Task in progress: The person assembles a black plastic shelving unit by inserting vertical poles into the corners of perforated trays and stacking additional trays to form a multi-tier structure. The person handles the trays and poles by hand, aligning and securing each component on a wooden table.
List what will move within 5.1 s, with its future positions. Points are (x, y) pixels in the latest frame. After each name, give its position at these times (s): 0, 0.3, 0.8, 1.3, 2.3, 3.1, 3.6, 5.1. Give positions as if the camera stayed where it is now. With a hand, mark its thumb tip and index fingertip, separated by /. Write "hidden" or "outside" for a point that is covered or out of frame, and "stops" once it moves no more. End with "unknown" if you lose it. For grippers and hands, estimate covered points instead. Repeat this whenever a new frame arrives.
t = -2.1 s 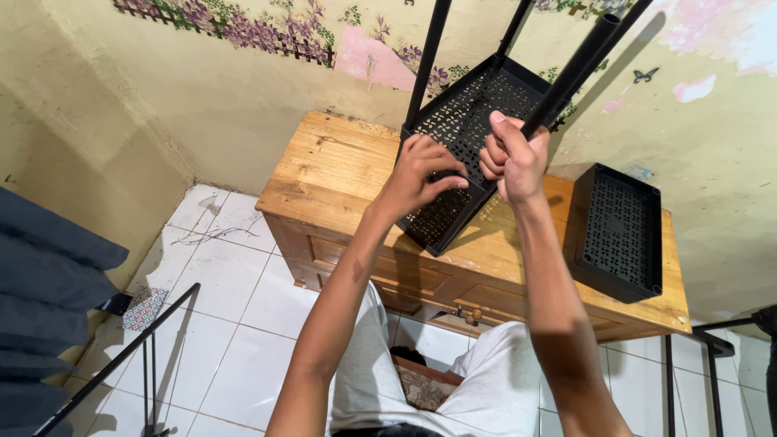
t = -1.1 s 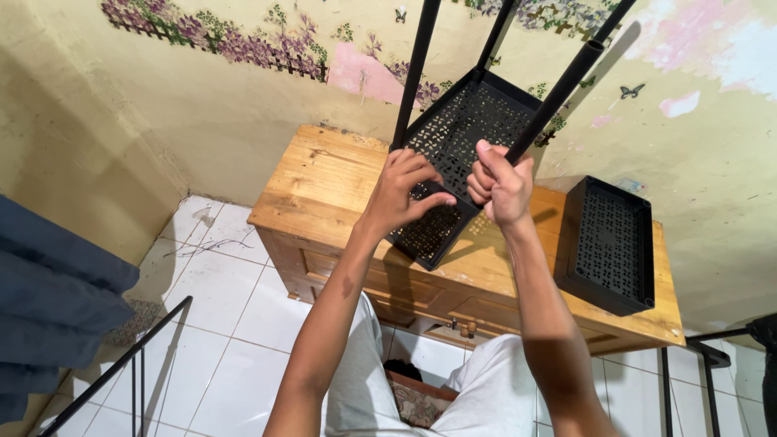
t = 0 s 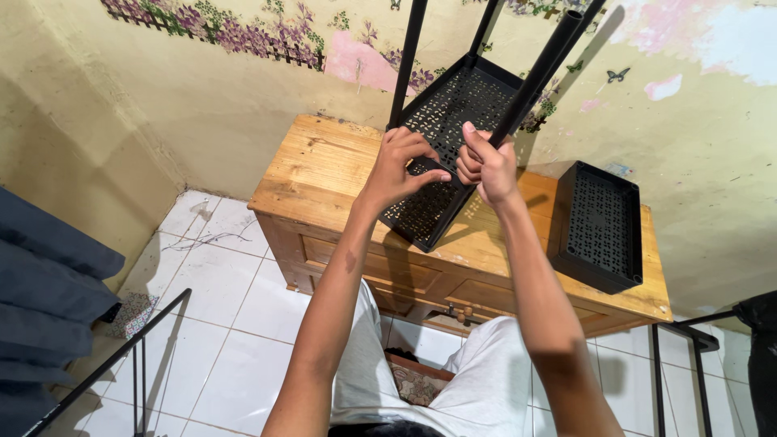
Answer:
left hand: (448, 182)/(432, 162) (450, 182)/(433, 162) (454, 184)/(435, 164) (464, 188)/(432, 165) (461, 187)/(436, 163) (489, 185)/(470, 164) (452, 173)/(441, 156) (573, 238)/(561, 241)
right hand: (470, 124)/(487, 157) (482, 120)/(484, 158) (476, 128)/(489, 154) (497, 89)/(508, 126) (471, 122)/(492, 152) (483, 135)/(482, 127) (479, 164)/(478, 152) (612, 249)/(608, 241)

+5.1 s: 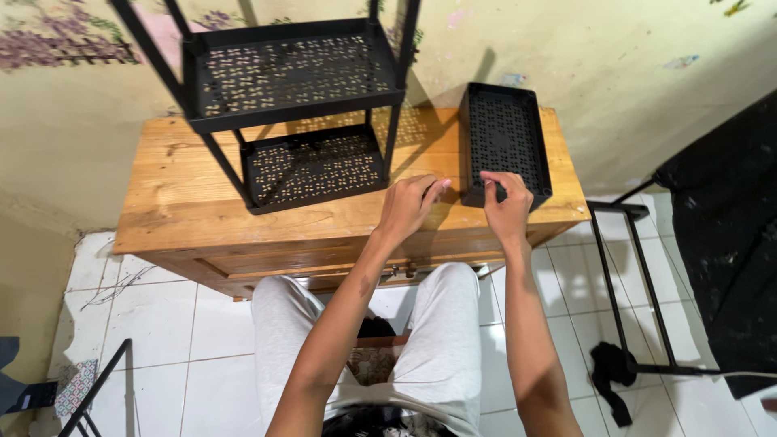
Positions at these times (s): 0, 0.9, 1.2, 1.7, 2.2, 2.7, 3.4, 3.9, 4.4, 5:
black perforated plastic tray: (505, 140) (502, 140) (504, 142) (503, 140) (508, 101) (522, 63) (418, 113) (390, 122) (391, 142) (354, 178)
left hand: (446, 184)/(440, 189) (473, 182)/(462, 172) (473, 182)/(463, 171) (475, 178)/(464, 167) (479, 165)/(471, 166) (465, 171)/(464, 150) (410, 189)/(403, 173) (294, 198)/(278, 174) (295, 206)/(285, 191) (263, 217)/(251, 202)
right hand: (491, 180)/(484, 174) (496, 184)/(490, 179) (489, 186)/(490, 185) (488, 192)/(489, 187) (477, 185)/(485, 183) (472, 172)/(461, 182) (455, 170)/(452, 168) (447, 161)/(446, 159) (441, 168)/(442, 160) (408, 182)/(410, 174)

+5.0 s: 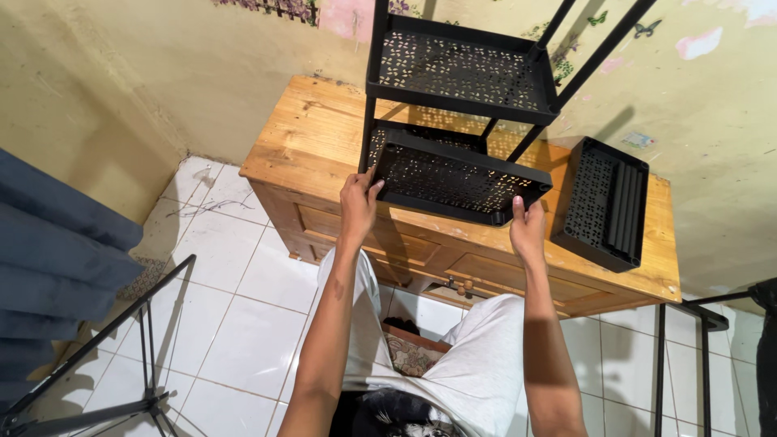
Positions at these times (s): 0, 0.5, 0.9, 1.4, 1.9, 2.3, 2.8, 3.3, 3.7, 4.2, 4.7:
black perforated plastic tray: (456, 177) (452, 188) (508, 189) (616, 209) (632, 197) (627, 199) (623, 196) (621, 194) (626, 191) (622, 194) (614, 198)
left hand: (379, 182)/(373, 165) (376, 190)/(371, 173) (426, 188)/(421, 169) (571, 236)/(574, 199) (586, 237)/(583, 208) (583, 216)/(583, 195) (592, 237)/(581, 207) (576, 238)/(580, 222) (579, 237)/(583, 223) (572, 238)/(585, 214) (437, 170)/(427, 153)
right hand: (517, 196)/(520, 189) (509, 199)/(511, 196) (577, 215)/(582, 203) (630, 271)/(634, 260) (611, 254)/(601, 272) (616, 245)/(592, 262) (613, 239)/(589, 260) (608, 236)/(585, 258) (611, 236)/(590, 257) (607, 236)/(586, 263) (536, 201)/(536, 208)

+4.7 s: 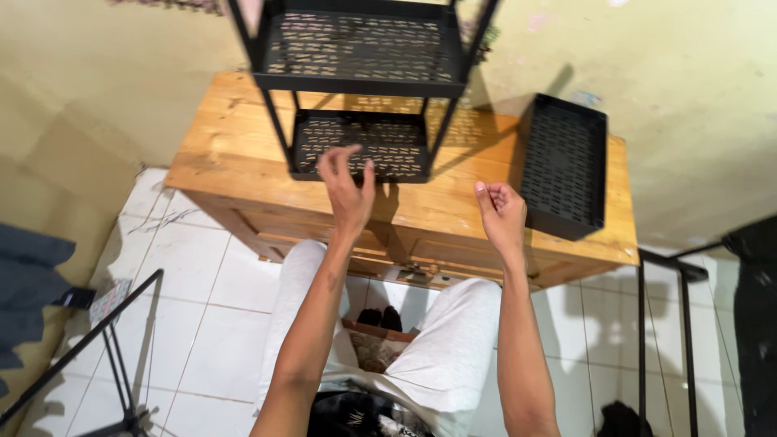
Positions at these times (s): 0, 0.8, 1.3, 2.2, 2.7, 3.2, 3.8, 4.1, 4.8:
black two-tier plastic rack with poles: (359, 70) (343, 80) (335, 72) (327, 72) (309, 64) (321, 64) (383, 80) (381, 71) (393, 83)
left hand: (369, 165)/(356, 148) (260, 124)/(266, 131) (286, 161)/(241, 144) (332, 163)/(323, 142) (401, 69)/(385, 34) (412, 72)/(398, 97) (371, 59)/(381, 65) (366, 54)/(378, 68) (382, 42)/(368, 83)
right hand: (478, 184)/(481, 190) (410, 138)/(411, 151) (395, 140)/(394, 149) (369, 157)/(375, 166) (446, 49)/(471, 13) (440, 29)/outside (479, 55)/(471, 89) (471, 65)/(466, 95) (465, 69)/(475, 106)

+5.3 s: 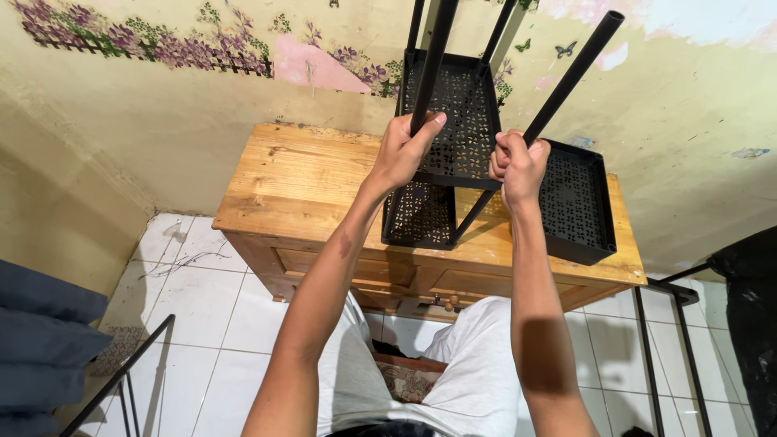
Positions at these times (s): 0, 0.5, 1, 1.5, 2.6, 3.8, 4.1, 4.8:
black two-tier plastic rack with poles: (449, 131) (452, 131) (476, 141) (465, 124) (458, 124) (449, 127) stops
black perforated plastic tray: (573, 198) (573, 198) (573, 198) (573, 198) (573, 198) (570, 204) (567, 210) (653, 245)
left hand: (439, 119)/(424, 143) (444, 119)/(430, 135) (448, 130)/(407, 91) (450, 115)/(453, 111) (417, 86)/(418, 106) (546, 223)/(526, 216) (544, 227)/(532, 221) (621, 265)/(614, 251)
right hand: (504, 132)/(516, 158) (503, 133)/(508, 155) (455, 170)/(461, 151) (548, 135)/(571, 118) (574, 91)/(560, 108) (593, 251)/(618, 249) (600, 256)/(603, 265) (644, 320)/(652, 312)

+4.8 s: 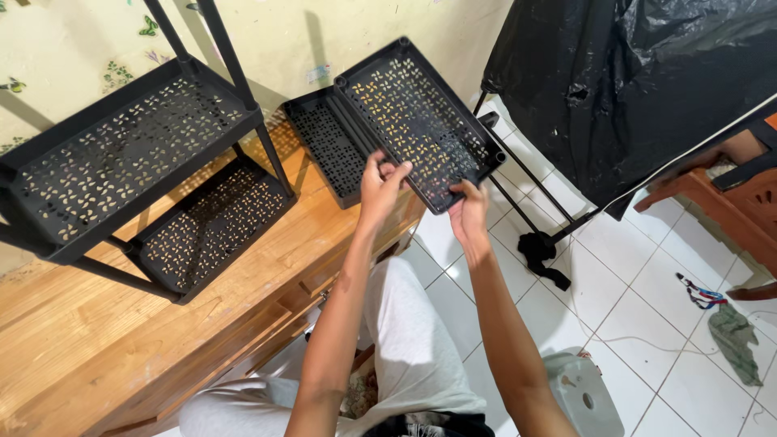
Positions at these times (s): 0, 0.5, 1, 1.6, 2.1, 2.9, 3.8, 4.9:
black perforated plastic tray: (420, 124) (403, 130) (383, 113) (254, 115) (181, 129) (207, 114) (350, 85) outside
left hand: (408, 163)/(398, 154) (332, 164)/(340, 153) (332, 186)/(324, 168) (223, 206)/(190, 182) (132, 234)/(126, 220) (152, 229)/(145, 211) (309, 150)/(290, 128) outside
right hand: (458, 187)/(458, 175) (461, 175)/(462, 168) (440, 158)/(438, 164) (352, 141)/(348, 132) (315, 137)/(312, 123) (316, 153)/(301, 115) (400, 92)/(391, 84) outside

